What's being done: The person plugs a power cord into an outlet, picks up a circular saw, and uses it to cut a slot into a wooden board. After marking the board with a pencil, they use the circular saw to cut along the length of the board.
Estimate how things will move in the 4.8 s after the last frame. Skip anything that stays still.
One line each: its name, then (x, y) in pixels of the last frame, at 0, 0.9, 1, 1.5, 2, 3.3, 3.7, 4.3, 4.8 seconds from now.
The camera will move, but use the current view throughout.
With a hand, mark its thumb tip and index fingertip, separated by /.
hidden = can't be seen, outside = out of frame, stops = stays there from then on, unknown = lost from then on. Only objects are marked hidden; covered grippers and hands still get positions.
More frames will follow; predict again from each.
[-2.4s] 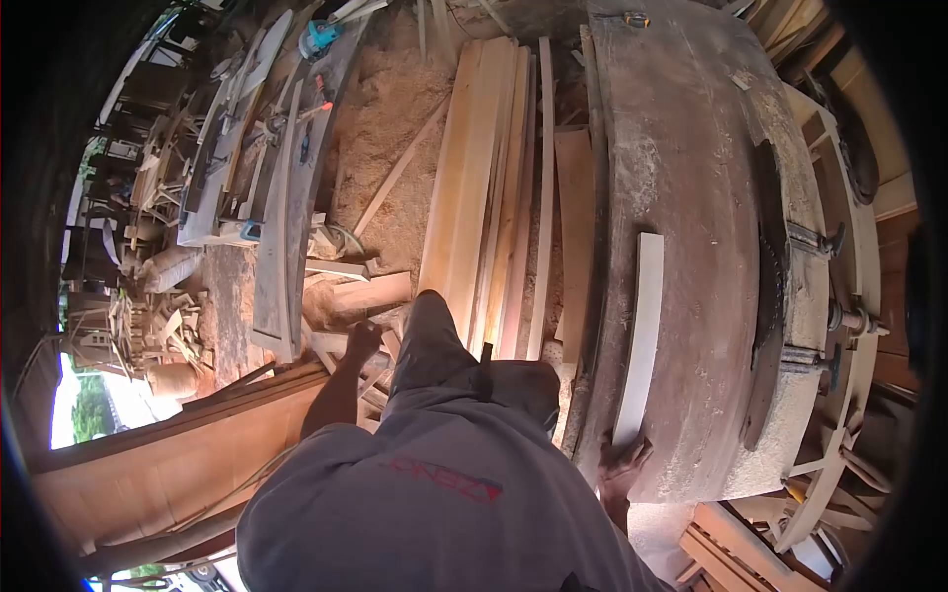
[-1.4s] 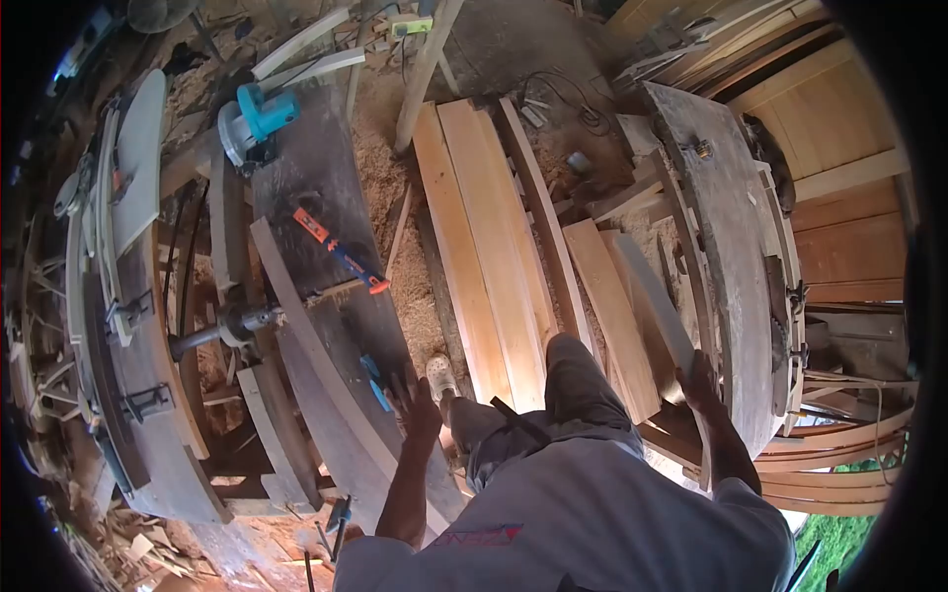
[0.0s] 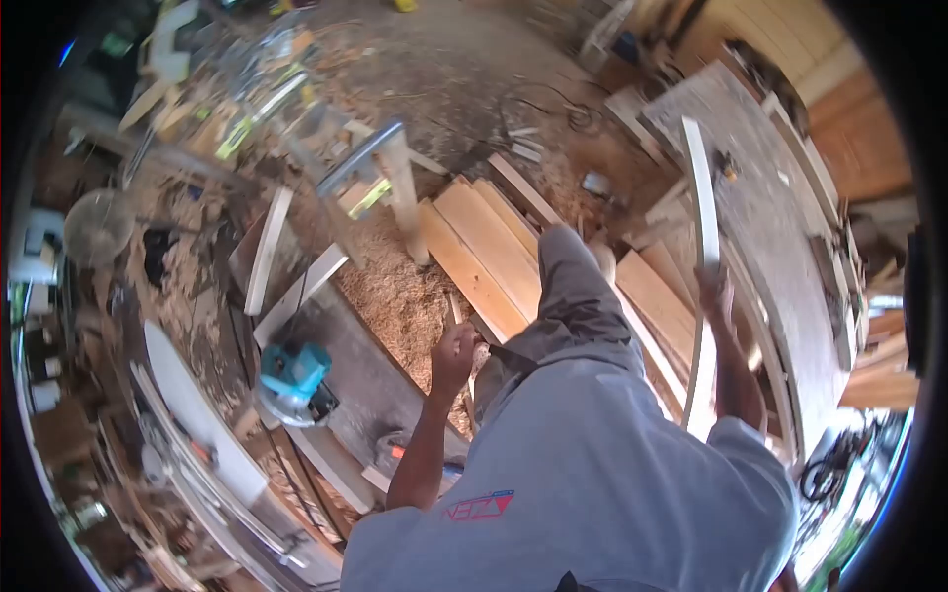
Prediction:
long pale wooden board: (708, 274) (691, 138) (692, 142) (705, 157) stops
long black power cord: (560, 107) (560, 107) (560, 107) (560, 107) (560, 107) (374, 129) (391, 63) (474, 6) (589, 94)
left hand: (471, 330)/(473, 323) (607, 64)/(607, 69) (597, 52)/(598, 57) (603, 14)/(605, 20) (566, 58)/(565, 64) (432, 73)/(447, 93) (492, 58)/(492, 61) (489, 13)/(493, 18) (572, 25)/(560, 29)
right hand: (697, 266)/(709, 263) (687, 130)/(706, 137) (685, 133)/(704, 139) (551, 106)/(562, 126) (421, 60)/(408, 74) (378, 138)/(383, 135) (237, 130)/(250, 126) (450, 10)/(459, 22) (323, 56)/(295, 55)

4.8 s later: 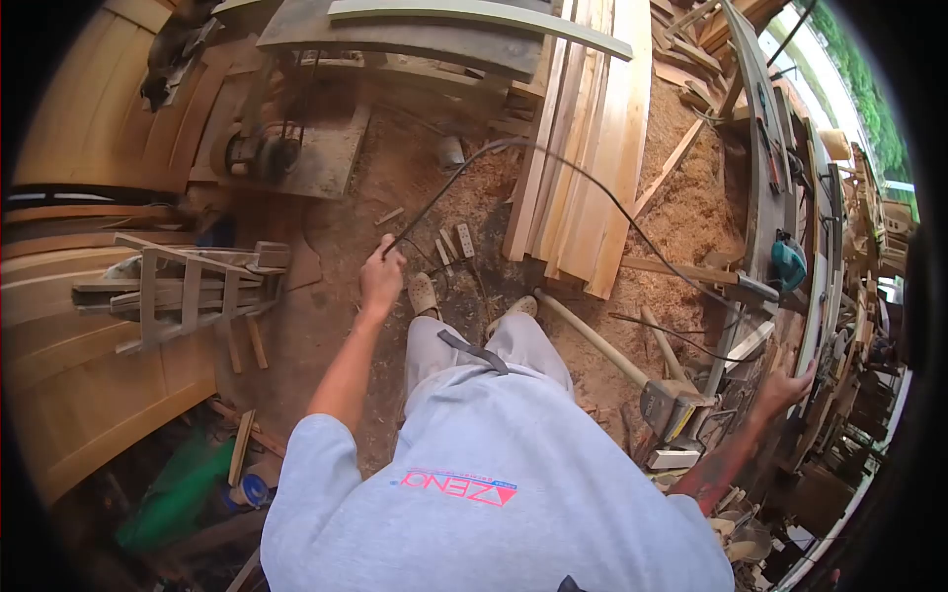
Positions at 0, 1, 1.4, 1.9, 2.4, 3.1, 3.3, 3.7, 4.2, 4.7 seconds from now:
long black power cord: (541, 149) (565, 313) (485, 322) (430, 255) (425, 162) (418, 164) (416, 165) (568, 242) (568, 242) hidden
left hand: (393, 237)/(399, 255) (354, 270)/(348, 278) (491, 273)/(493, 307) (225, 114)/(221, 133) (379, 270)/(360, 243) (392, 246)/(382, 216) (395, 245)/(383, 216) (369, 279)/(365, 250) (406, 331)/(405, 318) (486, 521)/(483, 518)
right hand: (795, 351)/(814, 357) (846, 335)/(838, 328) (524, 260)/(501, 271) (648, 371)/(648, 369) (484, 245)/(483, 254) (463, 237)/(460, 243) (458, 236)/(456, 244) (480, 358)/(466, 361) (416, 504)/(402, 498) (394, 561)/(396, 563)

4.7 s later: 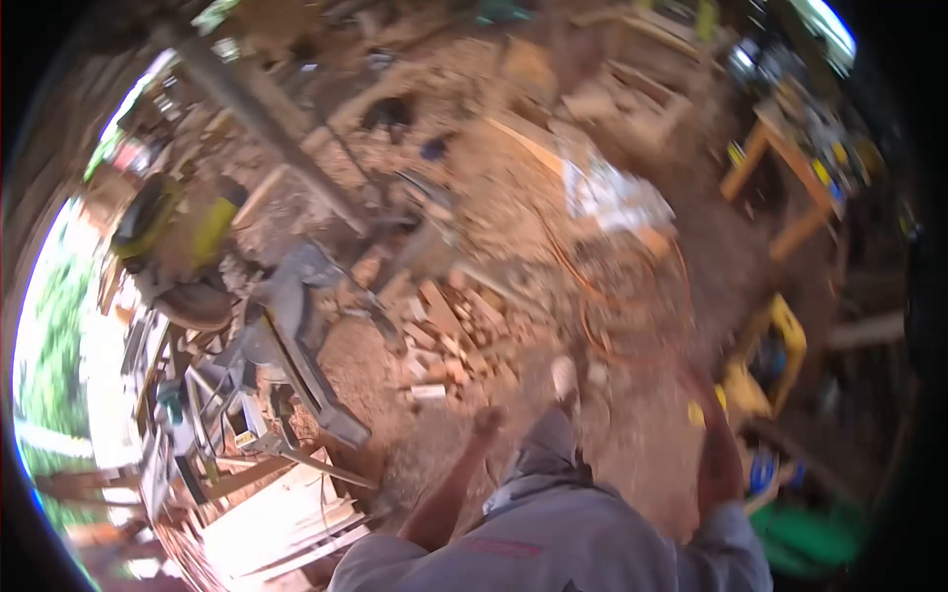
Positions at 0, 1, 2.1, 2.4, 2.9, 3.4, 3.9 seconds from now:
black electrical plug: hidden hidden hidden (213, 76) (213, 76) (199, 108) (198, 107)
left hand: (498, 409)/(501, 412) (467, 112)/(464, 117) (371, 143)/(369, 151) (352, 124)/(349, 131) (365, 119)/(363, 126) (361, 115)/(360, 124) (255, 104)/(249, 117)
right hand: (676, 374)/(678, 366) (618, 107)/(619, 113) (302, 105)/(303, 112) (270, 98)/(269, 105) (211, 67)/(203, 72) (201, 97)/(194, 106) (190, 95)/(181, 105)

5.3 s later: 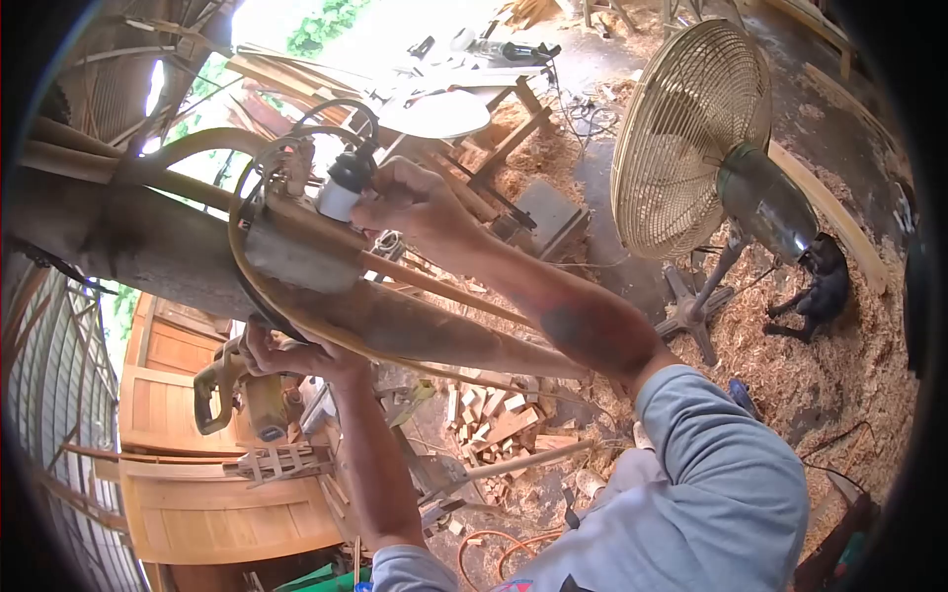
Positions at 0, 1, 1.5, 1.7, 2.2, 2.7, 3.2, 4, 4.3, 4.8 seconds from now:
left hand: (304, 310)/(251, 317) (355, 322)/(292, 312) outside (385, 583)/(384, 579) (334, 540)/(336, 533) (378, 556)/(382, 558) (276, 419)/(280, 420) (297, 336)/(300, 335) (286, 267)/(283, 256) (303, 267)/(303, 260)
right hand: (355, 206)/(362, 192) (442, 191)/(441, 149) (584, 496)/(592, 480) (444, 467)/(459, 457) (499, 435)/(504, 430) (470, 541)/(472, 544) (328, 452)/(336, 455) (296, 349)/(301, 348) (275, 306)/(279, 308) (339, 184)/(350, 173)

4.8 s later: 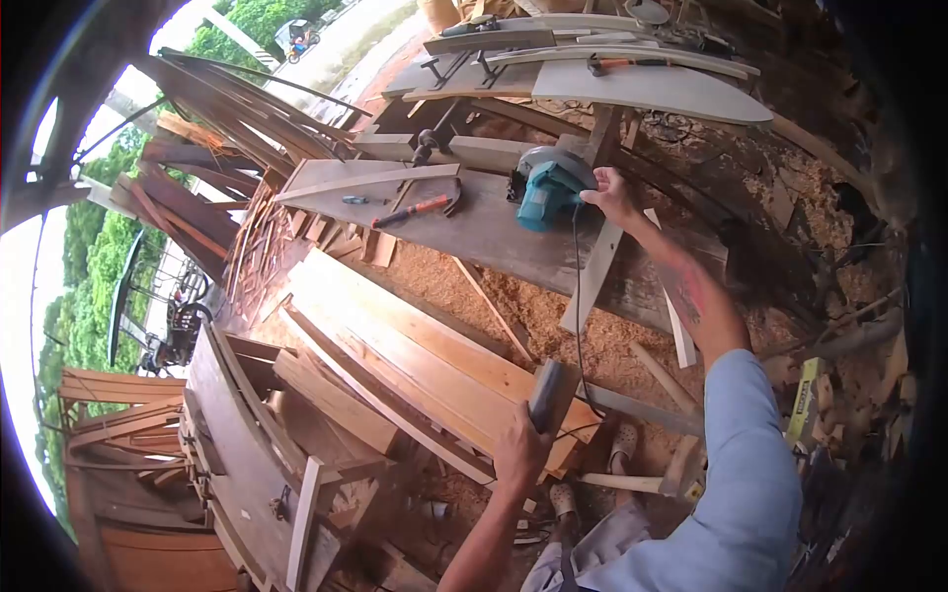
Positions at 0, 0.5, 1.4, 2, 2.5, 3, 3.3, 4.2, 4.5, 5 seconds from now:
long pale wooden board: (304, 525) (304, 525) (304, 525) (304, 525) (304, 525) (310, 526) (319, 536) (307, 550) (313, 547) (315, 548)
teal circular saw: (551, 186) (542, 187) (403, 587) outside outside (384, 558) (355, 560) (313, 552) (310, 549) (307, 547)
long black power cord: (579, 348) (579, 348) (584, 499) outside outside (316, 561) (316, 561) hidden hidden hidden
left hand: (547, 421)/(526, 405) (540, 434)/(519, 408) (528, 554)/(524, 538) outside outside (316, 528)/(295, 515) (321, 542)/(307, 526) (316, 556)/(305, 536) (321, 551)/(310, 533) (322, 547)/(311, 533)
right hand: (580, 190)/(594, 166) (552, 187)/(550, 174) outside outside outside (384, 557)/(388, 552) (357, 574)/(362, 565) (311, 589)/(310, 580) (300, 582)/(302, 575) (298, 581)/(303, 575)

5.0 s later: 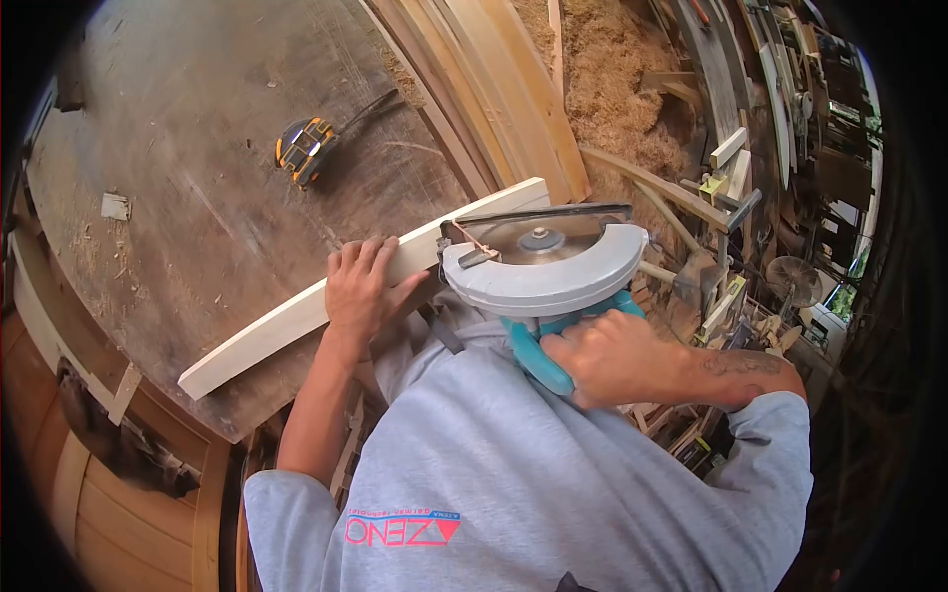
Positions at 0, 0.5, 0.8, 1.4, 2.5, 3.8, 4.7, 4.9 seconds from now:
long pale wooden board: (363, 277) (382, 256) (400, 245) (403, 244) stops
teal circular saw: (544, 278) (573, 252) (582, 236) (588, 219) stops
left hand: (420, 271)/(394, 236) (442, 253)/(414, 210) (406, 263)/(393, 219) (407, 261)/(397, 215) (407, 263)/(397, 217) stops
right hand: (582, 370)/(568, 350) (605, 342)/(594, 324) (615, 317)/(609, 305) (631, 304)/(623, 287) (641, 302)/(630, 285) (640, 298)/(633, 284) stops

